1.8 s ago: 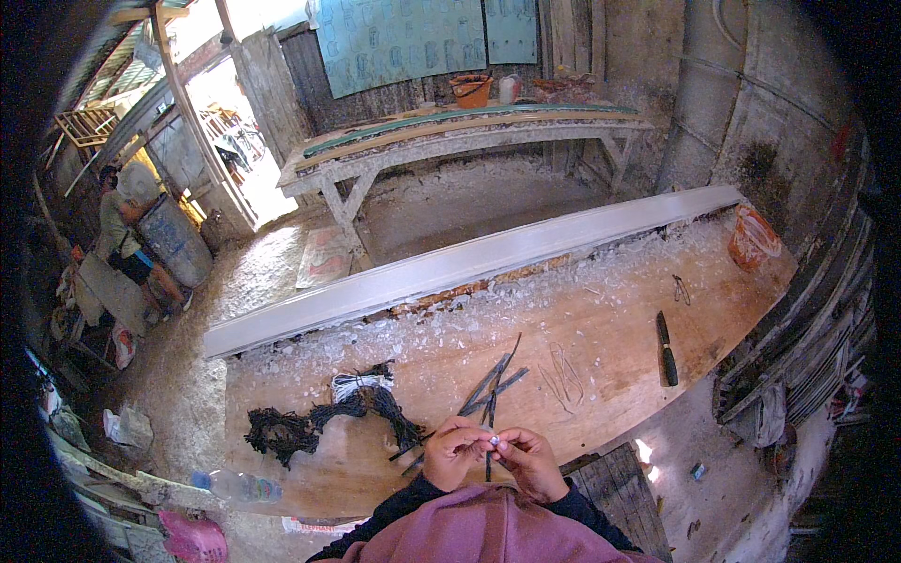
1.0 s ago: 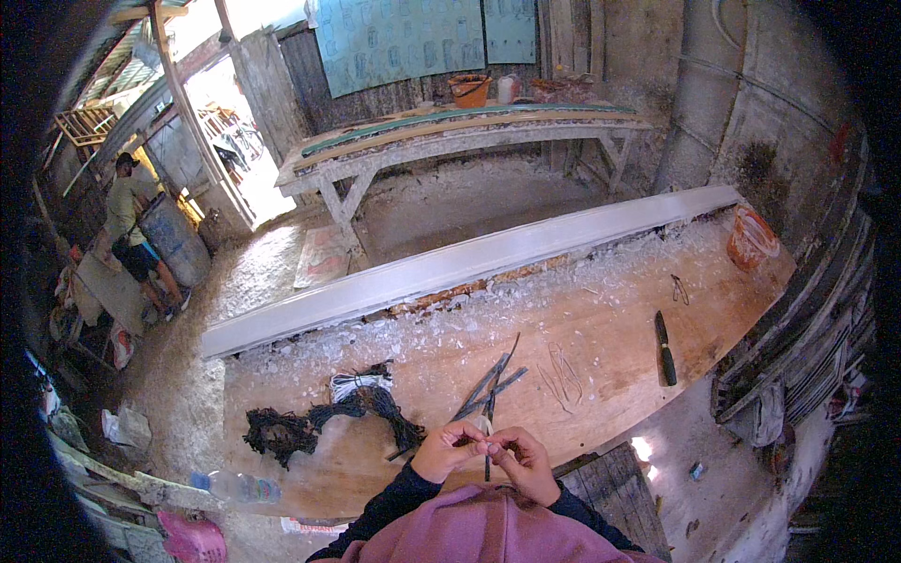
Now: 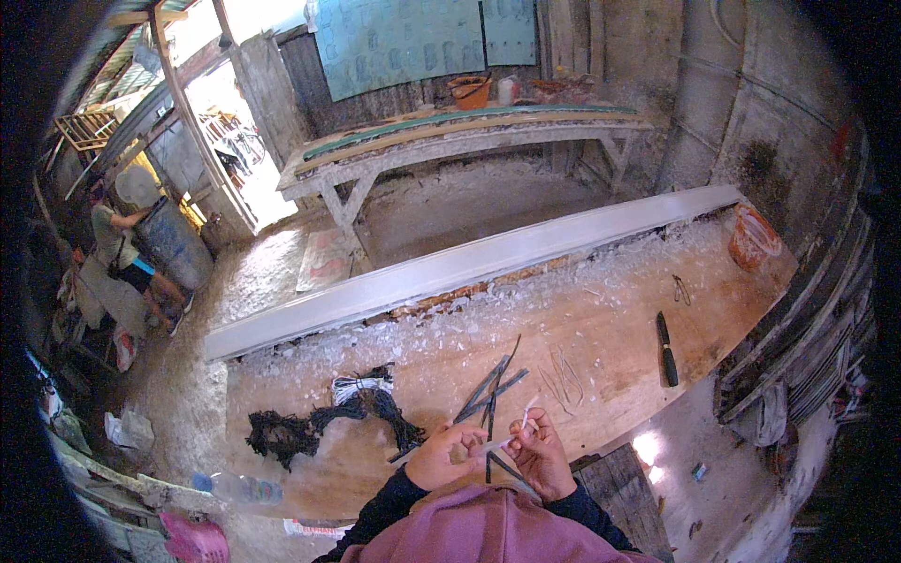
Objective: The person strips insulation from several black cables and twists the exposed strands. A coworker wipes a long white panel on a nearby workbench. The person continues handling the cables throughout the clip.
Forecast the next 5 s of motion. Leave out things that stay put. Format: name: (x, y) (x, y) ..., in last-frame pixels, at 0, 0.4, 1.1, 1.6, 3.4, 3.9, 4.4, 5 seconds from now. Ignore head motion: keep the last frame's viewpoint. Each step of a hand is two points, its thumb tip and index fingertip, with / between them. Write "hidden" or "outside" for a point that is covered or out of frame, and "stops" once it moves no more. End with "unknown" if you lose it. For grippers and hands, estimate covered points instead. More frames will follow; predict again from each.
white cable strip: (507, 441) (486, 431) (482, 440) hidden (377, 494) (383, 474) (443, 453) (393, 452)
left hand: (483, 463)/(485, 434) (471, 449)/(475, 436) (472, 441)/(468, 436) (437, 483)/(432, 478) (361, 512)/(359, 500) (370, 453)/(364, 454) (434, 482)/(436, 474) (384, 431)/(379, 428)
right hand: (523, 431)/(528, 416) (503, 436)/(503, 433) (532, 431)/(523, 424) (447, 479)/(450, 471) (397, 488)/(394, 482) (401, 496)/(395, 496) (450, 426)/(448, 415) (418, 474)/(413, 474)

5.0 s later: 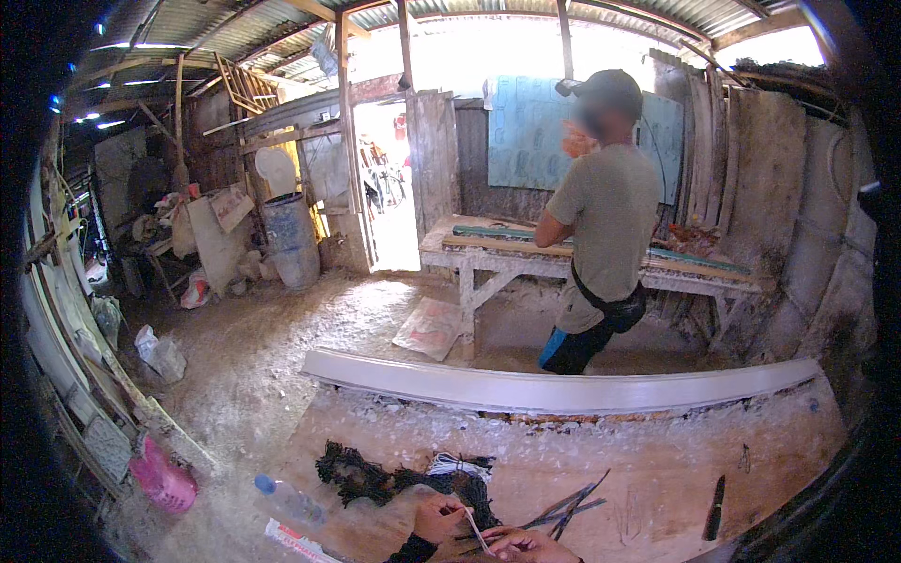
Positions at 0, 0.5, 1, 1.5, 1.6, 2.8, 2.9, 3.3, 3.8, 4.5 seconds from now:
white cable strip: (477, 532) (522, 537) (489, 521) (491, 538) (502, 540) (487, 547) (499, 545) (535, 549) (478, 543) (515, 536)
left hand: (468, 511)/(464, 507) (505, 561)/(508, 561) (464, 513)/(459, 509) (472, 525)/(474, 523) (486, 538)/(487, 536) (477, 535)/(478, 532) (488, 543)/(489, 539) outside (472, 516)/(460, 518) (503, 553)/(497, 550)
right hand: (503, 557)/(497, 555) (530, 516)/(539, 514) (516, 536)/(514, 532) (494, 558)/(495, 553) (508, 545)/(513, 542) outside (504, 559)/(505, 554) (550, 525)/(558, 519) outside (522, 533)/(530, 532)

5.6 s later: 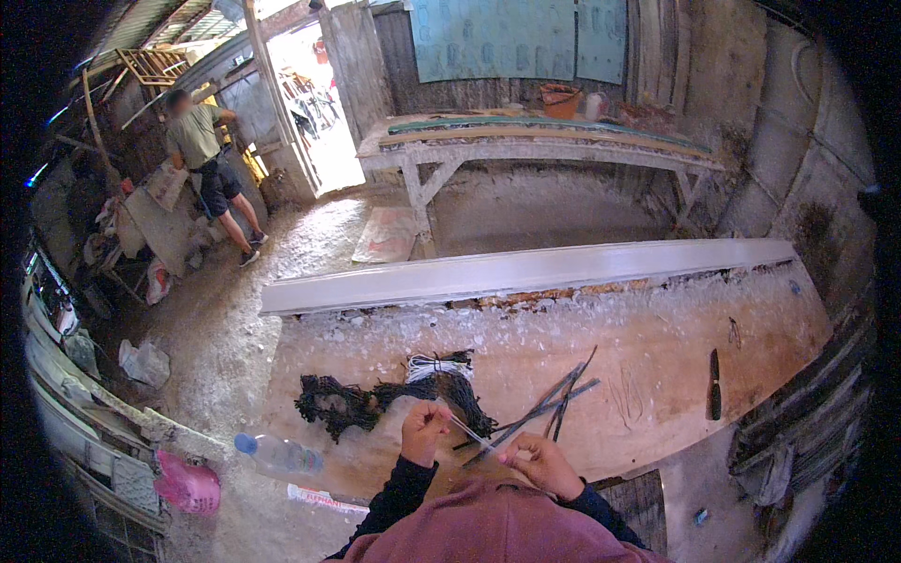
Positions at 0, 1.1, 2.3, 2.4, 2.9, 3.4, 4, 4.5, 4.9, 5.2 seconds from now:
black cable strip: hidden (514, 423) (518, 430) (519, 427) (541, 416) (521, 381) (503, 389) (487, 407) (465, 402) (452, 426)
left hand: (446, 411)/(444, 418) (449, 437)/(453, 432) (470, 434)/(477, 413) (460, 432)/(465, 411) (445, 436)/(455, 432) (485, 425)/(490, 424) (496, 433)/(500, 430) (492, 432)/(493, 433) (482, 425)/(486, 427) (492, 433)/(495, 428)
right hand: (500, 459)/(505, 460) (583, 417)/(591, 410) (547, 432)/(553, 437) (564, 426)/(566, 440) (637, 398)/(628, 399) (524, 432)/(523, 431) (511, 435)/(514, 430) (506, 440)/(505, 435) (506, 455)/(496, 438) (518, 431)/(512, 427)

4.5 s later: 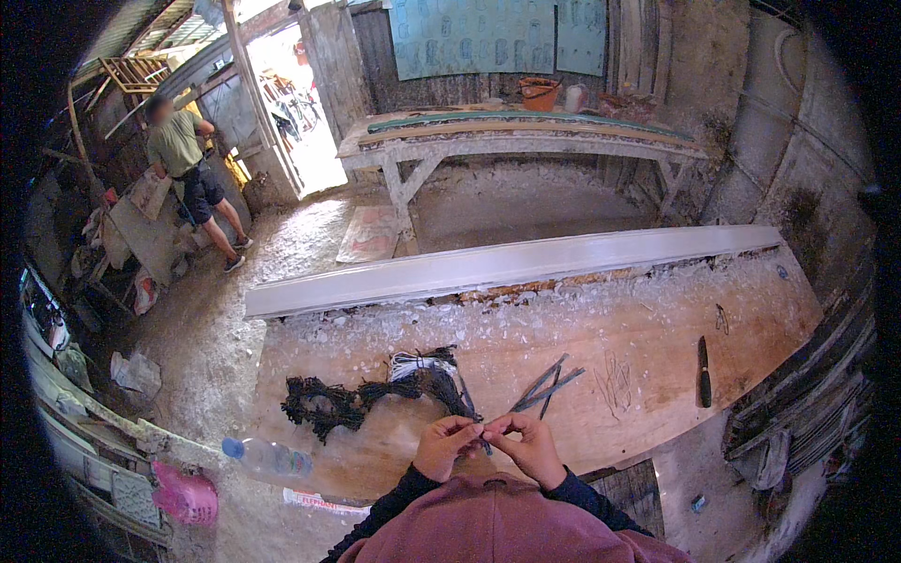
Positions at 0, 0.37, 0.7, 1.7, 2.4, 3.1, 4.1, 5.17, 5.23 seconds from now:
black cable strip: (469, 403) (447, 398) (434, 422) (495, 400) (475, 437) (479, 426) (487, 430) stops
left hand: (476, 428)/(477, 429) (465, 421)/(469, 422) (476, 429)/(479, 424) (480, 435)/(474, 433) (478, 444)/(480, 433) (482, 445)/(477, 433) (477, 441)/(470, 425) (485, 443)/(483, 434) (485, 444)/(484, 437)

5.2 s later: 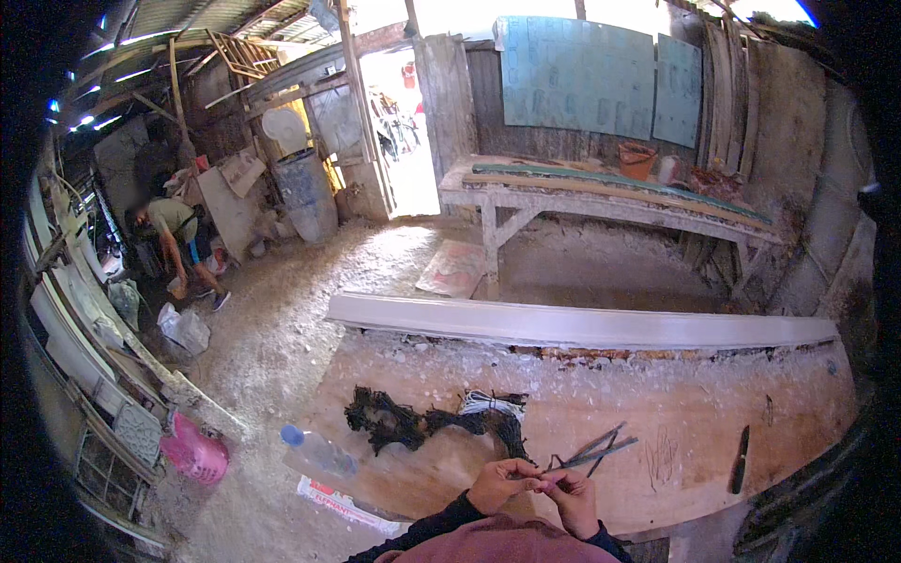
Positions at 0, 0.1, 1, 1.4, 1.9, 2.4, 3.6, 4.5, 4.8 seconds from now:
black cable strip: (543, 473) (543, 473) (531, 474) (538, 475) (541, 474) (533, 468) (517, 486) (552, 478) (528, 466)
left hand: (539, 482)/(538, 475) (538, 484)/(538, 478) (522, 461)/(523, 462) (536, 482)/(541, 469) (531, 480)/(538, 469) (512, 467)/(511, 465) (500, 452)/(499, 449) (530, 498)/(523, 493) (499, 455)/(492, 454)
right hand: (545, 483)/(544, 481) (543, 485)/(544, 483) (539, 483)/(550, 481) (554, 474)/(562, 462) (557, 470)/(552, 471) (570, 474)/(563, 466) (541, 512)/(535, 506) (575, 467)/(580, 463) (552, 482)/(553, 479)

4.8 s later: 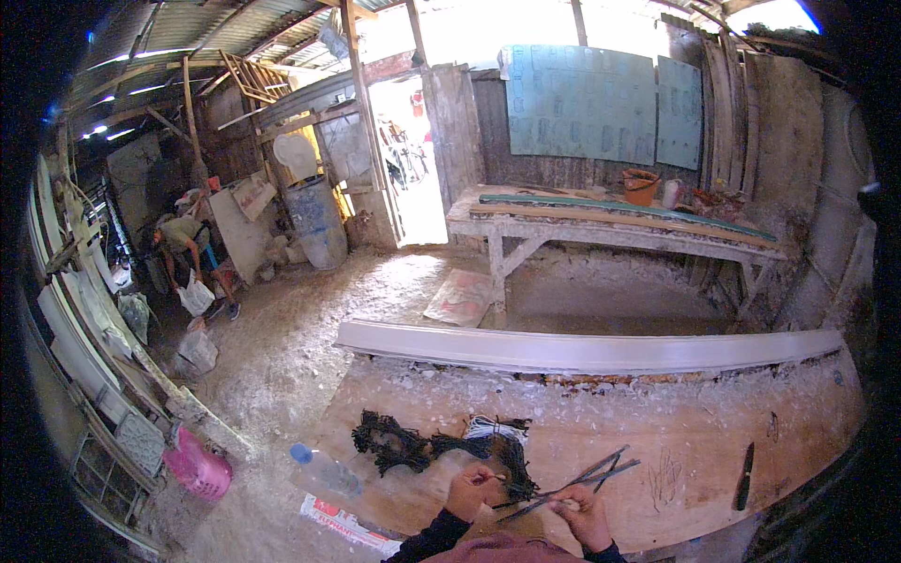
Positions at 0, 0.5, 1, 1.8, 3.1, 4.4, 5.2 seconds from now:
black cable strip: (529, 491) (524, 504) (565, 506) (530, 505) (529, 503) (520, 516) (574, 512)
left hand: (501, 480)/(495, 480) (516, 489)/(513, 491) (545, 530)/(539, 530) (519, 489)/(514, 488) (517, 492)/(514, 492) (510, 488)/(501, 486) (550, 533)/(557, 534)
right hand: (552, 506)/(554, 503) (541, 526)/(544, 523) (582, 489)/(591, 486) (544, 529)/(545, 523) (540, 525)/(543, 521) (534, 533)/(528, 529) (585, 483)/(592, 483)

